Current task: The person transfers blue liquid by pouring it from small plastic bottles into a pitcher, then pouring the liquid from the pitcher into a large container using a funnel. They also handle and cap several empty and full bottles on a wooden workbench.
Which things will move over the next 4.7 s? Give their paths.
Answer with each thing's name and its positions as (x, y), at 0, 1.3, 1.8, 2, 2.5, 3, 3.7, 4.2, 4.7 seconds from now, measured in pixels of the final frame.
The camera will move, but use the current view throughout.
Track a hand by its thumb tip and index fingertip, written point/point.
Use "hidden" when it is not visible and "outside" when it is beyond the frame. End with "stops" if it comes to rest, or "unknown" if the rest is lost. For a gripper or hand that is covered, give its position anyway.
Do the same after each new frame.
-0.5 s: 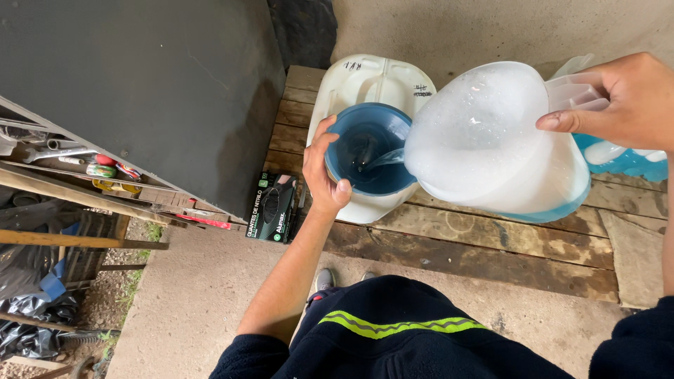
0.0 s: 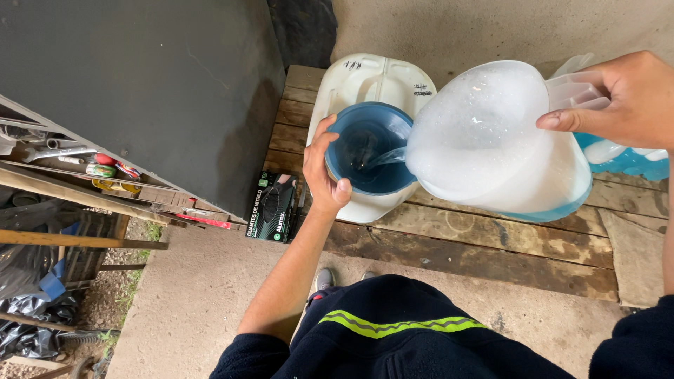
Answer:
translucent plastic pitcher: (500, 141) (502, 139) (503, 139) (504, 138) (506, 138) (508, 136) (510, 136) stops
right hand: (544, 120)/(553, 108) (543, 117)/(546, 106) (540, 118)/(551, 115) (540, 118)/(568, 118) (538, 116)/(585, 122) (536, 114)/(566, 118) (535, 114)/(545, 105) (529, 111)/(555, 115) (521, 110)/(585, 118)

